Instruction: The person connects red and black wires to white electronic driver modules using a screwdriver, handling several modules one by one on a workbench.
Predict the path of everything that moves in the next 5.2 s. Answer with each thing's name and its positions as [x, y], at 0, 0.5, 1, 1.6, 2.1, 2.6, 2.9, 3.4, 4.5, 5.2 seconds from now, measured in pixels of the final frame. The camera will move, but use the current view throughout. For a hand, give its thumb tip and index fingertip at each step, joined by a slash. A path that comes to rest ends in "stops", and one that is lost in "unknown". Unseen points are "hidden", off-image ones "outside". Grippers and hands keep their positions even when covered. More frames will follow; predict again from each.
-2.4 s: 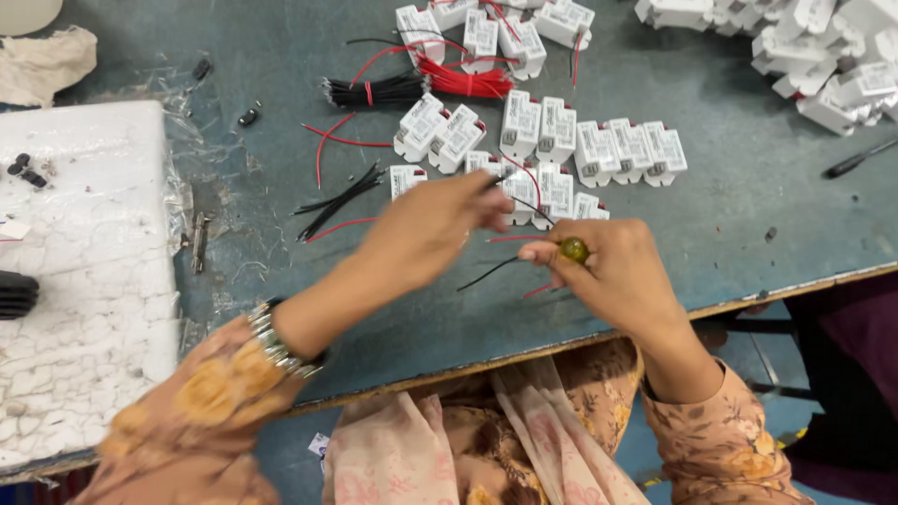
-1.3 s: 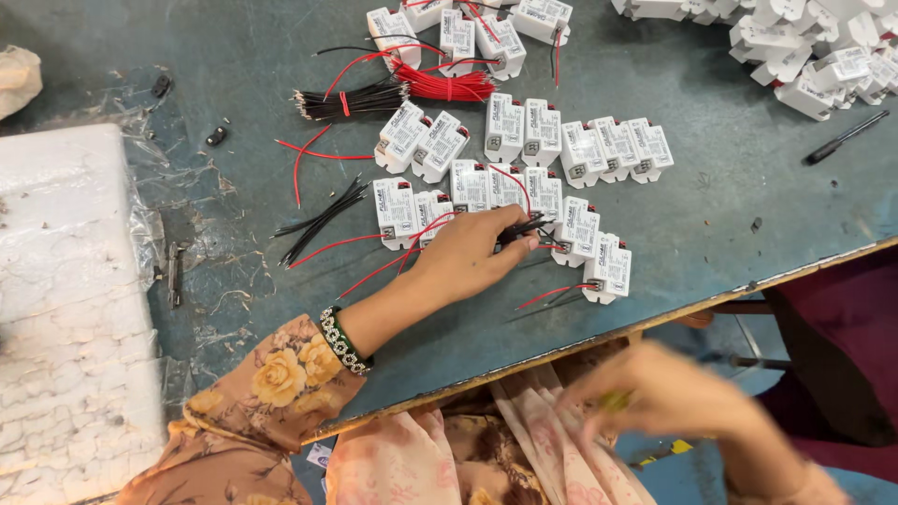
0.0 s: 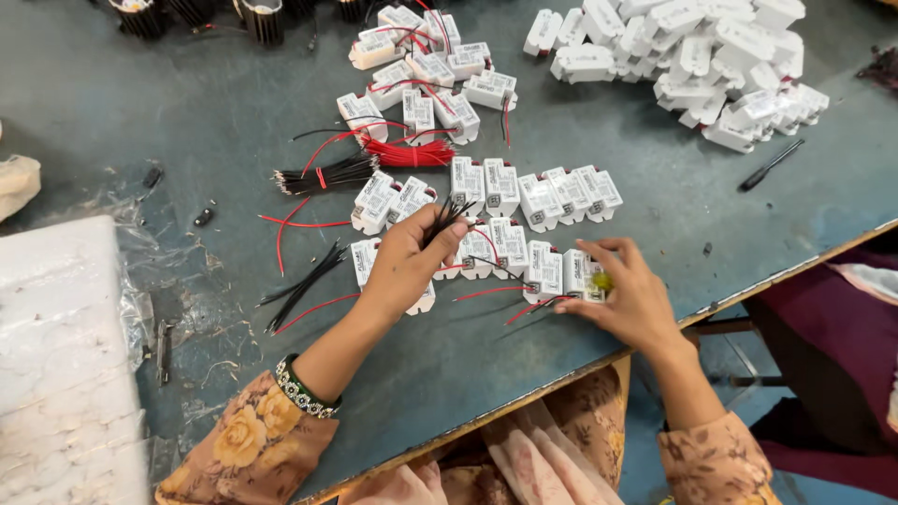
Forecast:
yellow-handled screwdriver: [600, 282] [579, 281] [635, 282] [747, 270] [659, 312] [625, 313] [616, 417] hidden hidden hidden
small bunch of black wires: [443, 222] [453, 231] [454, 231] [525, 322] [519, 309] [514, 302] [501, 305] [522, 304] [524, 294] [516, 292]
cluster of wired white driver modules: [567, 274] [553, 275] [602, 275] [640, 271] stops
left hand: [461, 226]/[464, 234] [467, 240]/[472, 246] [469, 242]/[476, 246] [545, 336]/[543, 332] [533, 322]/[538, 330] [526, 315]/[525, 319] [513, 316]/[517, 314] [532, 316]/[530, 318] [533, 304]/[529, 306] [528, 303]/[525, 309]
right hand: [557, 309]/[578, 240] [532, 308]/[557, 250] [584, 301]/[614, 248] [717, 266]/[725, 262] [695, 294]/[638, 327] [664, 312]/[606, 327] [567, 419]/[602, 410] [568, 311]/[569, 286] [538, 304]/[546, 278] [536, 313]/[543, 286]

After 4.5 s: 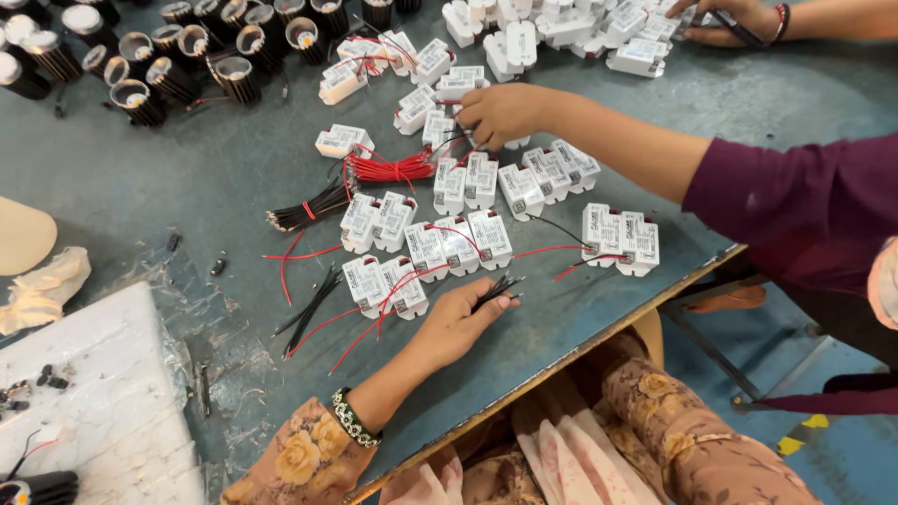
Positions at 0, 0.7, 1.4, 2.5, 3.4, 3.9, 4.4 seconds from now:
yellow-handled screwdriver: hidden hidden hidden hidden [736, 189] [744, 208] [676, 211]
small bunch of black wires: [494, 293] [486, 294] [485, 297] [482, 291] [478, 303] [479, 306] [484, 308]
left hand: [502, 301]/[504, 305] [496, 301]/[500, 308] [496, 306]/[502, 312] [493, 302]/[495, 304] [489, 311]/[491, 315] [487, 314]/[487, 318] [494, 318]/[493, 321]
right hand: [530, 299]/[534, 272] [529, 309]/[532, 281] [525, 309]/[529, 281] [580, 340]/[585, 316] [798, 160]/[733, 215] [801, 194]/[728, 235] [636, 194]/[643, 204]

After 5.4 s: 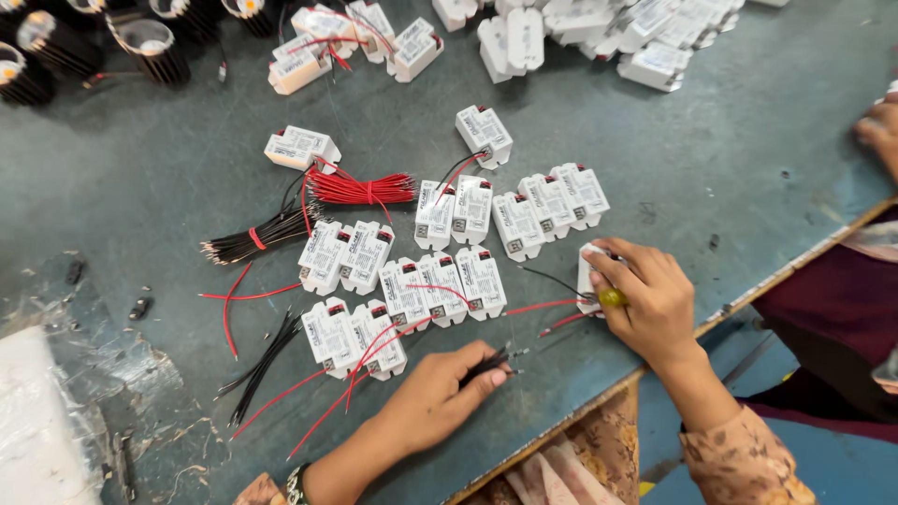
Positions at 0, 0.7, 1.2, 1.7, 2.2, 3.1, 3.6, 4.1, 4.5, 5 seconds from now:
yellow-handled screwdriver: [612, 297] [598, 286] [616, 274] [667, 187] [867, 162] [526, 214] [541, 311] [537, 322] [542, 349] [535, 370]
small bunch of black wires: [487, 366] [496, 379] [497, 349] [502, 353] [504, 344] [504, 360] [475, 339] [458, 365] [454, 355] [456, 363]
cluster of wired white driver modules: [596, 274] [592, 269] [598, 255] [645, 191] [663, 174] stops
white driver module: [579, 195] [579, 195] [579, 195] [579, 195] [579, 195] hidden hidden [584, 283] [586, 297] [559, 305]
white driver module: [549, 206] [549, 206] [549, 206] [549, 206] [549, 206] [548, 255] [547, 282] [544, 292] [541, 310] [529, 323]
white driver module: [518, 226] [518, 226] [518, 226] [518, 226] [518, 226] [501, 227] [516, 309] [513, 312] [507, 325] [498, 342]
left hand: [499, 379]/[494, 371] [501, 385]/[495, 376] [502, 360]/[507, 358] [506, 365]/[513, 363] [503, 357]/[512, 352] [488, 378]/[495, 359] [463, 358]/[470, 329] [463, 379]/[463, 360] [459, 367]/[463, 357] [465, 378]/[462, 353]
right hand: [595, 272]/[590, 254] [580, 263]/[572, 243] [600, 256]/[591, 239] [647, 181]/[643, 164] [757, 132]/[740, 127] [502, 228]/[487, 197] [523, 312]/[511, 274] [517, 319]/[515, 278] [523, 333]/[516, 302] [512, 353]/[503, 323]

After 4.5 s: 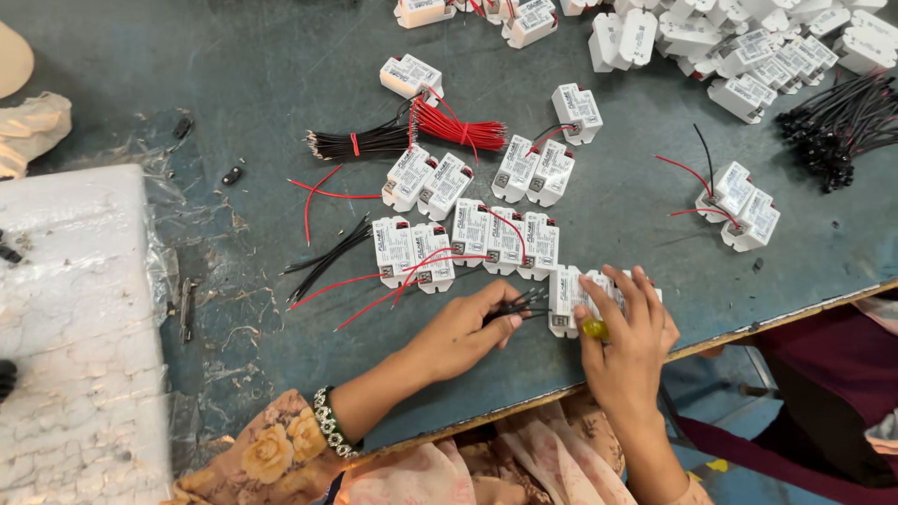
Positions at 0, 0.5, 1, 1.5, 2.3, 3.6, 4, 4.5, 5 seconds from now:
yellow-handled screwdriver: [595, 330] [585, 345] [584, 345] [738, 356] [735, 280] [614, 335] [644, 329] [641, 335] [641, 337]
small bunch of black wires: [512, 309] [513, 316] [517, 328] [516, 323] [503, 315] [553, 325] [543, 303] [543, 303] [543, 316]
white driver module: [645, 299] [620, 298] [610, 301] [628, 306] [628, 306] [620, 309] [613, 306] stops
white driver module: [600, 297] [587, 305] [583, 309] [593, 314] [593, 314] [580, 300] [575, 280] stops
white driver module: [565, 300] [552, 312] [549, 314] [554, 310] [554, 310] [551, 284] [545, 259] stops
left hand: [515, 320]/[518, 314] [520, 331]/[520, 310] [522, 349]/[519, 333] [524, 344]/[523, 324] [519, 330]/[509, 313] [545, 335]/[549, 318] [540, 315]/[534, 301] [557, 320]/[543, 301] [556, 332]/[545, 313]
right hand: [580, 311]/[584, 280] [565, 325]/[567, 294] [560, 321]/[561, 294] [712, 340]/[702, 317] [787, 265]/[715, 297] [570, 339]/[608, 282] [595, 352]/[624, 274] [594, 341]/[617, 284] [593, 342]/[615, 280]

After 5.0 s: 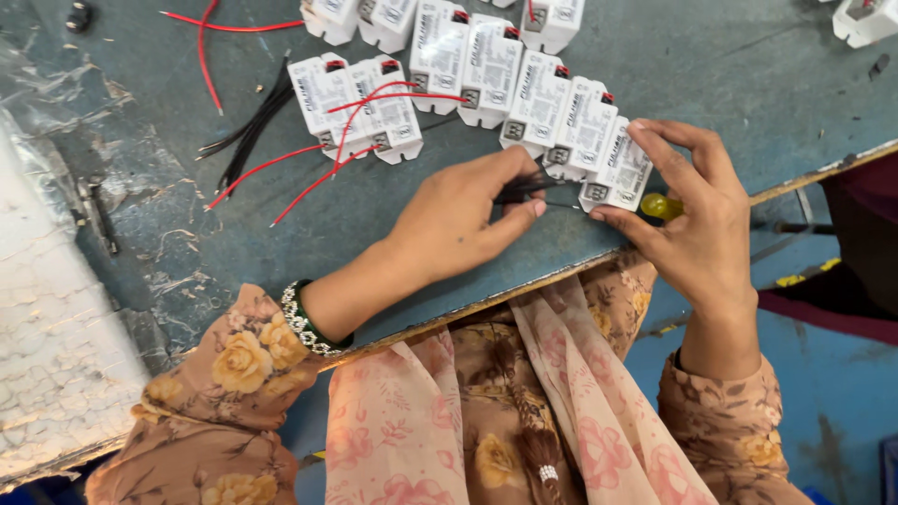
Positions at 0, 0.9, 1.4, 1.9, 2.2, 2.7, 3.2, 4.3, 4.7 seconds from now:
yellow-handled screwdriver: [658, 206] [782, 198] [783, 212] [763, 211] [763, 208] [752, 213] [751, 217] [669, 192] [668, 181]
small bunch of black wires: [522, 188] [543, 161] [548, 166] [556, 169] [558, 172] [560, 173] [567, 173] [541, 134] [517, 134]
white driver module: [619, 168] [609, 158] [609, 158] [609, 158] [609, 158] [609, 158] [609, 158] [609, 158] [687, 106]
left hand: [539, 209]/[526, 183] [551, 182]/[535, 164] [554, 182]/[543, 162] [560, 186]/[548, 165] [559, 189]/[548, 169] [561, 191]/[547, 170] [563, 192]/[549, 167] [533, 151]/[531, 132] [523, 157]/[510, 132]
right hand: [591, 213]/[632, 123] outside/[800, 187] [882, 202]/[764, 214] [850, 193]/[737, 218] [855, 186]/[738, 218] [837, 191]/[723, 223] [838, 196]/[724, 223] [588, 211]/[641, 134] [578, 184]/[635, 118]

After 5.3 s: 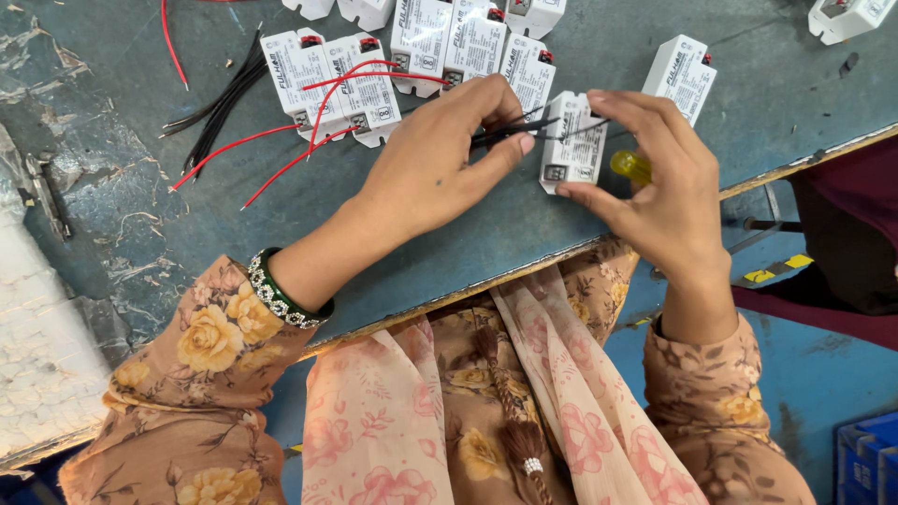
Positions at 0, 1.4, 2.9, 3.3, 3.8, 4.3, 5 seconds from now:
yellow-handled screwdriver: [629, 166] [739, 160] [691, 178] [696, 129] [659, 31] [551, 99] [659, 129]
small bunch of black wires: [508, 130] [510, 166] [525, 157] [456, 78] [438, 90] [455, 125] [458, 142]
white driver module: [572, 143] [567, 142] [567, 142] [567, 142] [593, 69] [603, 50] [603, 50]
white driver module: [525, 76] [525, 76] [525, 76] [525, 76] [525, 76] [511, 121] [516, 125]
left hand: [526, 144]/[505, 122] [521, 182]/[508, 162] [536, 170]/[522, 153] [482, 89]/[455, 89] [445, 107]/[439, 79] [455, 140]/[450, 117] [467, 159]/[454, 140]
right hand: [553, 187]/[595, 98] [805, 184]/[813, 142] [717, 171]/[740, 149] [739, 138]/[725, 92] outside [504, 116]/[516, 60] [776, 117]/[644, 143]

